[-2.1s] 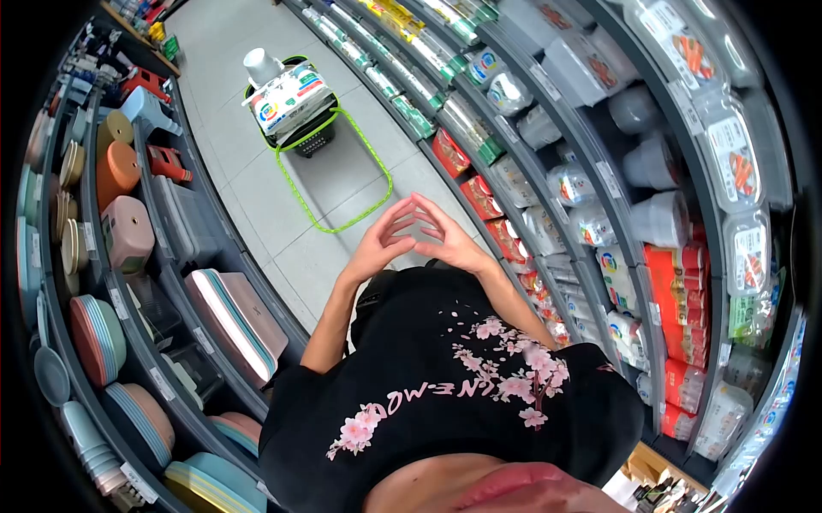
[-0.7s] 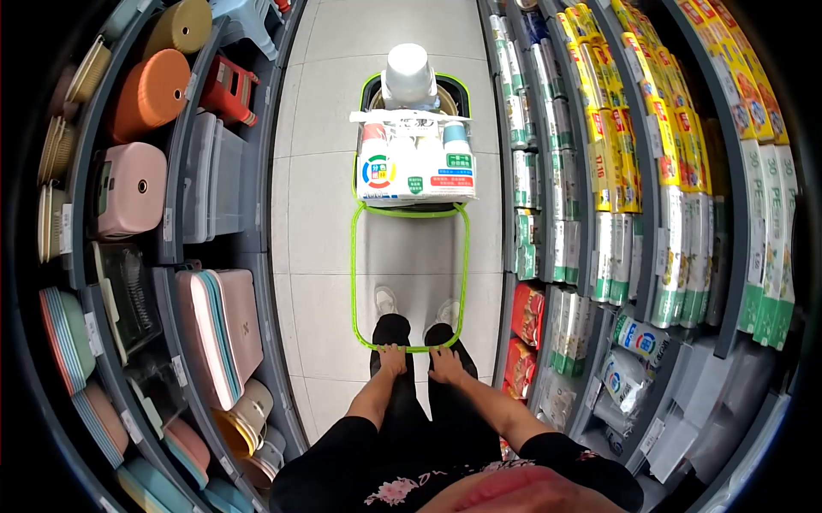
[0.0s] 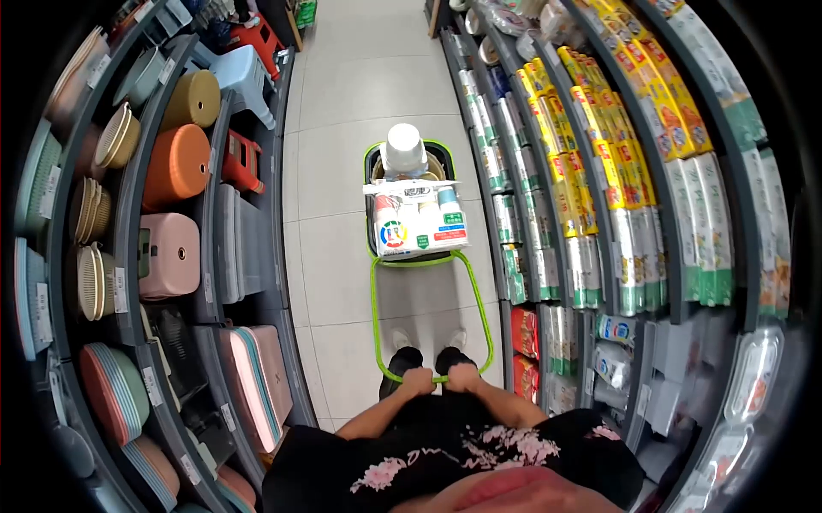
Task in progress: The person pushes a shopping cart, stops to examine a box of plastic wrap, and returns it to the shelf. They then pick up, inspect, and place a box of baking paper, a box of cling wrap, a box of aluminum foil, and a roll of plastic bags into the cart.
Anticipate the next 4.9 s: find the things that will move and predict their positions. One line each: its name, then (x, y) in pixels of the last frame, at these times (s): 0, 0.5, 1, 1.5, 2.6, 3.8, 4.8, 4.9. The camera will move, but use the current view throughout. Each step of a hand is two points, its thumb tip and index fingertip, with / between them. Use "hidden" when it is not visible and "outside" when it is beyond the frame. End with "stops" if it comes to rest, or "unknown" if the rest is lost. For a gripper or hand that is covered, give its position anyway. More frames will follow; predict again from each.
green-handled shopping cart: (415, 228) (419, 212) (422, 167) (414, 135) (397, 95) stops
left hand: (432, 385)/(426, 381) (436, 358)/(427, 356) (445, 288)/(437, 287) (428, 234)/(422, 233) (393, 148)/(392, 149) (521, 173)/(533, 141) (680, 204)/(695, 203) (692, 196)/(702, 197)
right hand: (448, 382)/(455, 379) (448, 358)/(456, 352) (464, 286)/(467, 281) (453, 228)/(457, 228) (413, 146)/(419, 145) (520, 171)/(543, 144) (681, 207)/(699, 208) (696, 215)/(710, 216)

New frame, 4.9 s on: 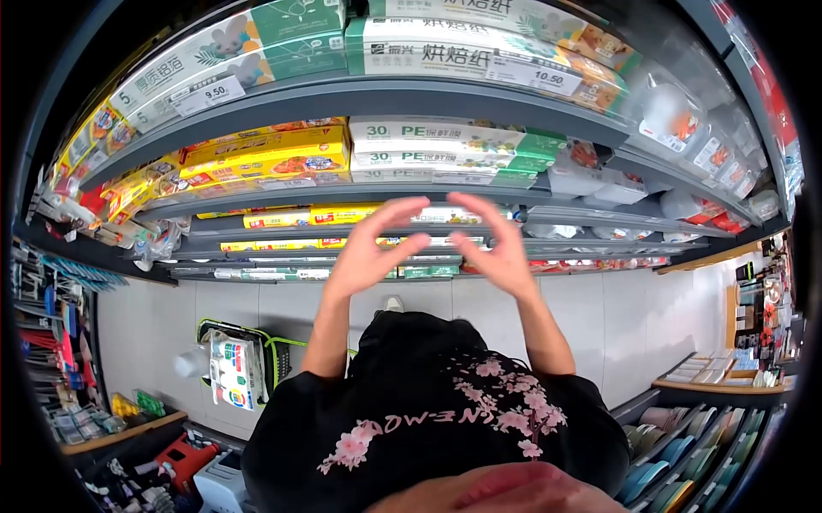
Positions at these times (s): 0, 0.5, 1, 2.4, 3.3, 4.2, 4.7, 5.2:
white and green PE plastic wrap box: (456, 133) (457, 134) (482, 169) (553, 264) (523, 254) (557, 267) (559, 276) (543, 257)
left hand: (425, 241)/(425, 204) (386, 150)/(348, 127) (406, 205)/(368, 172) (462, 277)/(442, 245) (489, 291)/(458, 260) (463, 273)/(459, 247) (459, 268)/(466, 248) (458, 289)/(437, 252)
right hand: (453, 242)/(457, 196) (536, 147)/(568, 133) (574, 201)/(594, 184) (644, 297)/(655, 286) (621, 276)/(592, 272) (650, 314)/(647, 288) (647, 339)/(660, 299) (644, 310)/(645, 276)

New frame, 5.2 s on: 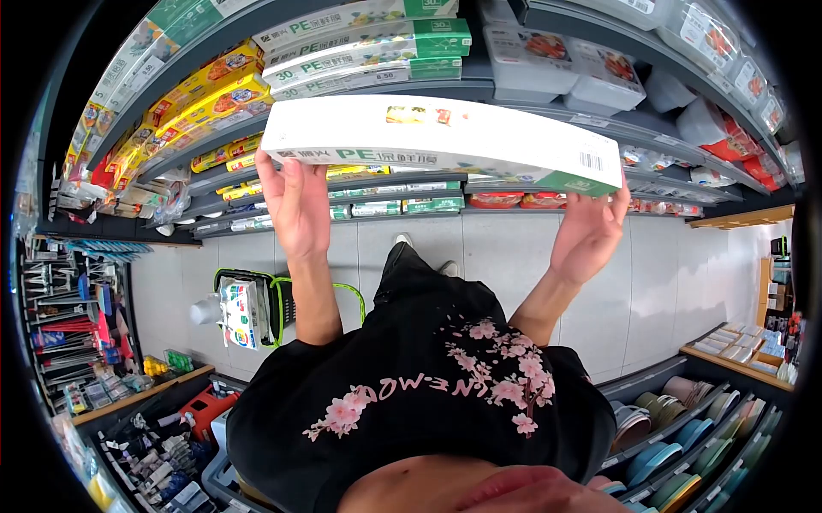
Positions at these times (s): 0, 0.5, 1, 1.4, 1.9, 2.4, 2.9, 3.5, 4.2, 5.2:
white and green PE plastic wrap box: (446, 136) (406, 178) (401, 107) (374, 48) stops
baking paper box with rabbit picture: hidden hidden hidden hidden outside outside outside outside (362, 30) (364, 40)
left hand: (287, 163)/(272, 132) (276, 309)/(233, 209) (267, 145)/(246, 116) (262, 79)/(237, 59) (246, 71)/(235, 58) (224, 64)/(220, 56) outside outside (212, 81)/(190, 55) (195, 102)/(168, 64)
right hand: (612, 208)/(615, 161) (540, 155)/(548, 130) (532, 111)/(541, 97) (468, 40)/(489, 31) (436, 29)/(469, 7) (471, 5)/outside outside outside (555, 47)/(594, 29) (577, 68)/(571, 53)

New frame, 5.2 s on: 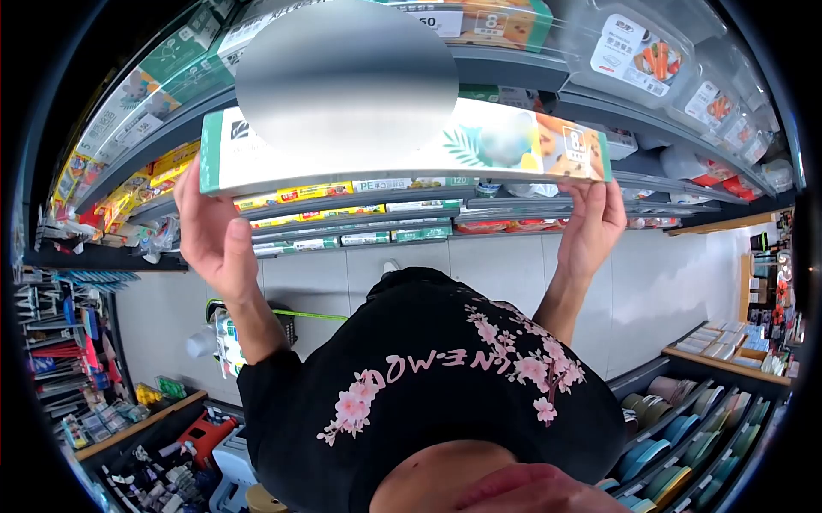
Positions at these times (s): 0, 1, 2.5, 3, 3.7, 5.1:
baking paper box with rabbit picture: (411, 144) (372, 140) outside outside stops
yellow Glad cling wrap box: (176, 158) (176, 158) (176, 158) (176, 158) (176, 158) (186, 221)
left hand: (236, 219)/(187, 163) (281, 80)/(239, 45) (232, 46)/(190, 39) (236, 69)/(199, 64) (187, 220)/(183, 216) (140, 263)/(134, 241)
right hand: (599, 183)/(594, 160) (490, 212)/(469, 237) outside (545, 9)/outside (280, 200)/(276, 168) (287, 199)/(295, 174)

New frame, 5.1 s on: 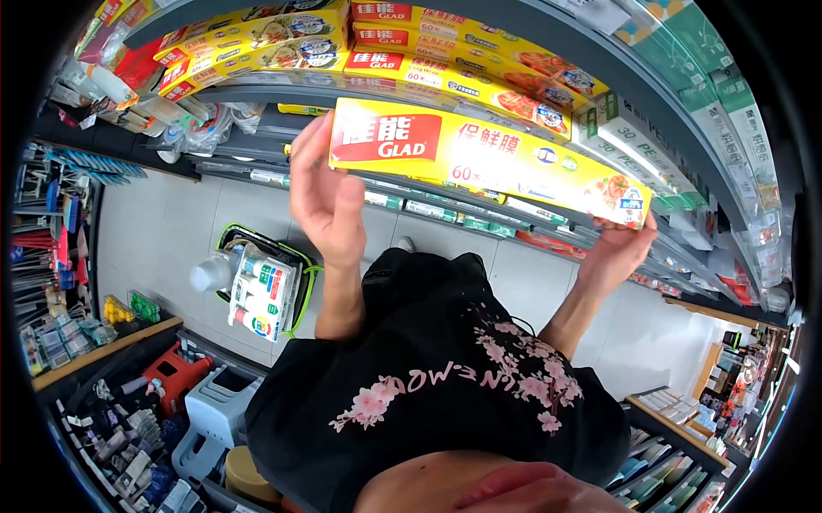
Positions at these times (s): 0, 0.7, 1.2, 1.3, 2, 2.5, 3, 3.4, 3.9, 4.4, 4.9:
yellow Glad cling wrap box: (492, 158) (526, 168) (494, 150) (492, 156) (482, 157) (483, 160) (489, 161) (531, 201) (347, 205) (433, 180) (438, 173)
left hand: (341, 178)/(321, 124) (409, 180)/(381, 126) (342, 148)/(325, 112) (321, 148)/(320, 113) (308, 131)/(331, 137) (308, 125)/(330, 137) (305, 132)/(325, 134) (357, 140)/(397, 163) (412, 189)/(456, 178) (240, 191)/(330, 136) (280, 168)/(305, 137)
right hand: (652, 231)/(643, 203) (666, 237)/(657, 205) (648, 235)/(649, 206) (641, 224)/(638, 209) (642, 209)/(614, 211) (653, 214)/(620, 217) (655, 218)/(630, 216) (606, 326)/(680, 210) (464, 234)/(475, 178) (528, 221)/(533, 177) (532, 212)/(560, 162)

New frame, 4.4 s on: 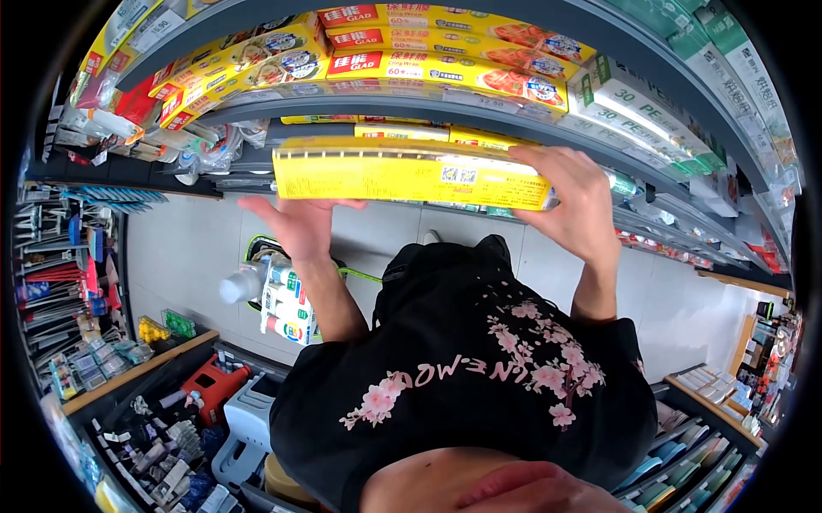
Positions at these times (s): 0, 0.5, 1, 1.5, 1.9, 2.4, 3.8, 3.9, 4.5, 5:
yellow Glad cling wrap box: (414, 172) (420, 164) (372, 186) (360, 298) (355, 337) (300, 340) (293, 319) (293, 319) (255, 307) (258, 296)
left hand: (236, 208)/(316, 143) (272, 181)/(293, 147) (236, 263)/(249, 203) (325, 374)/(306, 363) (357, 390)/(351, 391) (305, 379)/(302, 383) (287, 340)/(291, 351) (286, 337)/(289, 348) (251, 330)/(255, 342) (251, 317)/(253, 327)
right hand: (527, 202)/(524, 154) (529, 192)/(552, 134) (511, 157)/(529, 112) (426, 210)/(409, 183) (355, 276)/(342, 256) (297, 293)/(292, 276) (284, 289)/(296, 275) (283, 288)/(295, 275) (248, 277)/(256, 264) (256, 270)/(263, 257)

